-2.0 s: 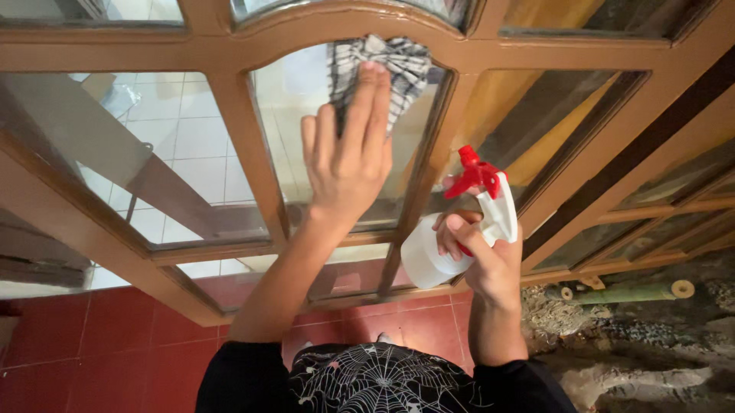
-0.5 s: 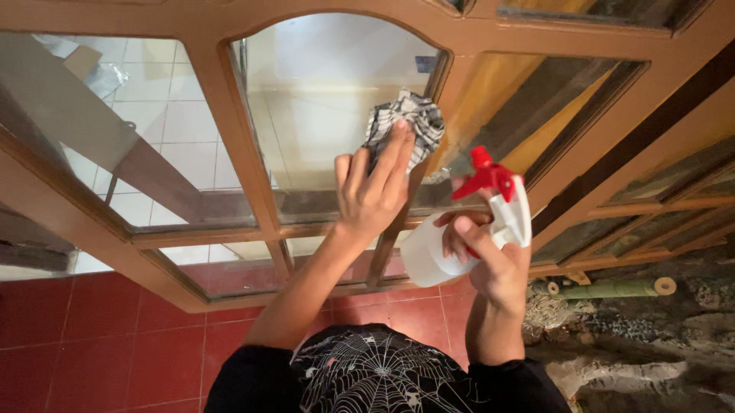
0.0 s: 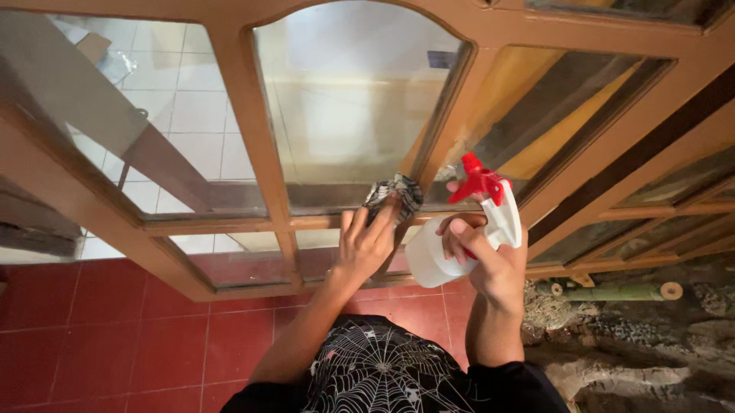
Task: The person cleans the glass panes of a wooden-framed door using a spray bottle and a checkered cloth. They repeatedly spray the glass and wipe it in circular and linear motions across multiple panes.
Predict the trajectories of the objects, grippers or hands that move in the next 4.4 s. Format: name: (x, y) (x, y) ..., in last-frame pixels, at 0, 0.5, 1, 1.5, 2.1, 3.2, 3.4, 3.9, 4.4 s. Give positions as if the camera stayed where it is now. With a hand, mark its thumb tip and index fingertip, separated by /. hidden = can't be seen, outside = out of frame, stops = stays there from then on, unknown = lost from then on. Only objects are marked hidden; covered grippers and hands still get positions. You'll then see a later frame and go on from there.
black-and-white checkered cloth: (394, 197) (384, 212) (340, 215) (369, 213) (366, 195) (350, 169) (346, 136) (345, 147) (341, 204)
left hand: (386, 220)/(392, 200) (379, 238)/(381, 224) (341, 242)/(342, 216) (370, 240)/(372, 212) (364, 216)/(366, 193) (353, 195)/(353, 170) (354, 169)/(352, 137) (352, 177)/(349, 147) (346, 225)/(345, 203)

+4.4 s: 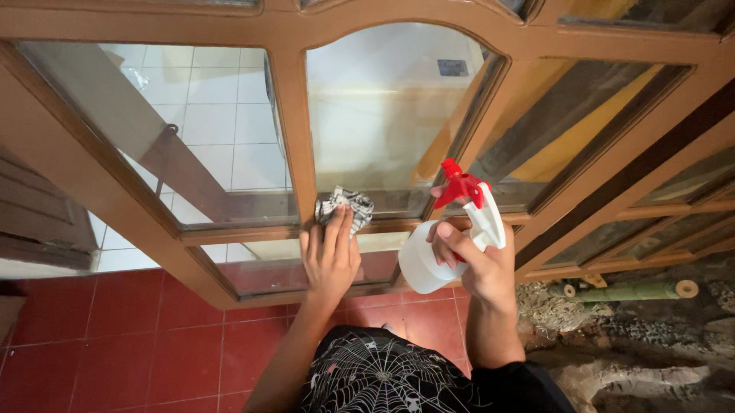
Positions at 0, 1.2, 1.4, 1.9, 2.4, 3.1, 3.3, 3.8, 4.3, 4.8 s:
black-and-white checkered cloth: (343, 210) (346, 201) (362, 145) (380, 97) (373, 180) (401, 148) (388, 185) (364, 215) (357, 77) (354, 167)
white spray bottle with red nozzle: (452, 233) (463, 233) (463, 234) (463, 235) (463, 233) (470, 235) (470, 235) (469, 237) (457, 236) (456, 237)
left hand: (349, 231)/(347, 209) (348, 220)/(348, 198) (363, 179)/(364, 148) (378, 142)/(380, 100) (373, 206)/(377, 179) (390, 177)/(399, 149) (382, 208)/(390, 185) (359, 238)/(366, 215) (353, 128)/(358, 84) (353, 198)/(357, 168)
right hand: (445, 229)/(447, 192) (454, 227)/(454, 189) (453, 227)/(450, 189) (455, 230)/(451, 190) (452, 227)/(450, 190) (464, 228)/(463, 192) (463, 229)/(461, 191) (462, 230)/(459, 194) (450, 229)/(445, 194) (449, 231)/(445, 195)

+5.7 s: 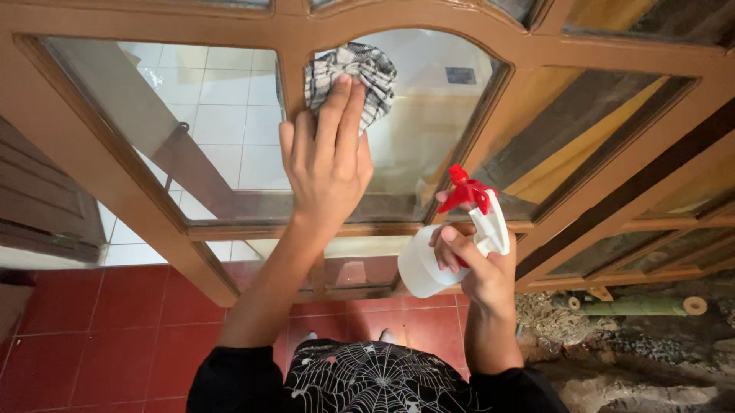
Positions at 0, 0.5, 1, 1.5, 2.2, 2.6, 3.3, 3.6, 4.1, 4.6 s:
black-and-white checkered cloth: (350, 83) (351, 203) (350, 197) (352, 151) (340, 199) (345, 69) (432, 76) (378, 56) (348, 131) (343, 220)
white spray bottle with red nozzle: (455, 239) (454, 239) (432, 238) (433, 237) (440, 235) (459, 235) (463, 233) (463, 232) (457, 237) (453, 240)
left hand: (354, 128)/(354, 88) (354, 226)/(355, 204) (352, 219)/(353, 196) (354, 182)/(356, 156) (344, 221)/(342, 199) (360, 118)/(354, 73) (411, 110)/(429, 72) (369, 96)/(375, 56) (350, 160)/(351, 130) (349, 240)/(345, 219)
right hand: (448, 230)/(448, 194) (447, 230)/(447, 196) (425, 230)/(420, 197) (422, 233)/(418, 197) (434, 228)/(435, 193) (452, 228)/(449, 192) (459, 223)/(461, 189) (460, 225)/(465, 187) (453, 229)/(451, 192) (448, 230)/(448, 197)

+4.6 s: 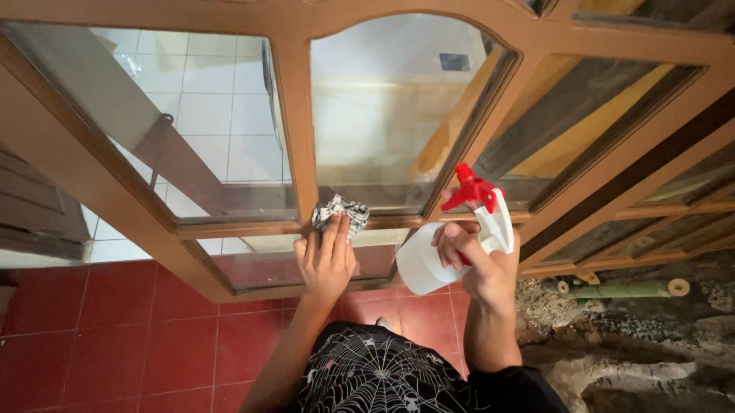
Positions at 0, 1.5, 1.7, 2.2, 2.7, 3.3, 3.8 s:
black-and-white checkered cloth: (340, 216) (413, 86) (418, 101) (392, 175) (331, 117) (340, 167) (347, 86)
left hand: (347, 236)/(343, 215) (406, 130)/(415, 93) (410, 136)/(420, 103) (385, 194)/(393, 174) (346, 156)/(343, 123) (347, 193)/(345, 167) (357, 133)/(357, 90)
right hand: (452, 227)/(451, 194) (458, 227)/(457, 190) (459, 228)/(459, 191) (469, 230)/(475, 192) (466, 229)/(468, 192) (448, 232)/(446, 194) (452, 232)/(449, 195)

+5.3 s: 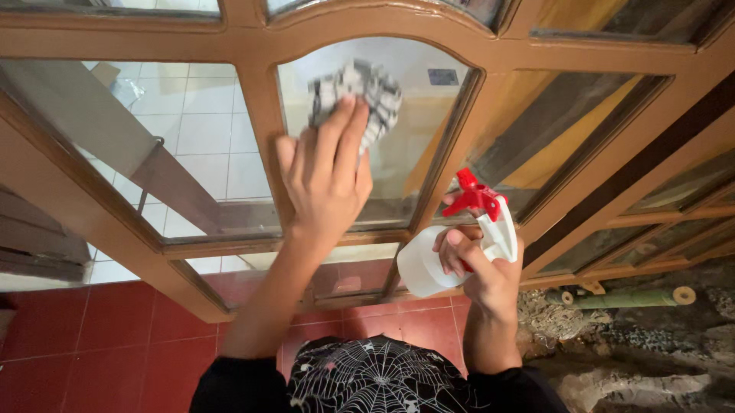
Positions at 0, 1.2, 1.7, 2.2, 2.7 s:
black-and-white checkered cloth: (355, 102) (365, 69) (368, 197) (372, 203) (406, 87)
left hand: (355, 147)/(358, 106) (367, 108)/(370, 67) (364, 214)/(368, 193) (366, 218)/(373, 199) (400, 123)/(409, 85)
right hand: (453, 232)/(452, 198) (453, 241)/(451, 205) (451, 238)/(452, 202) (455, 240)/(453, 206) (463, 244)/(468, 208)

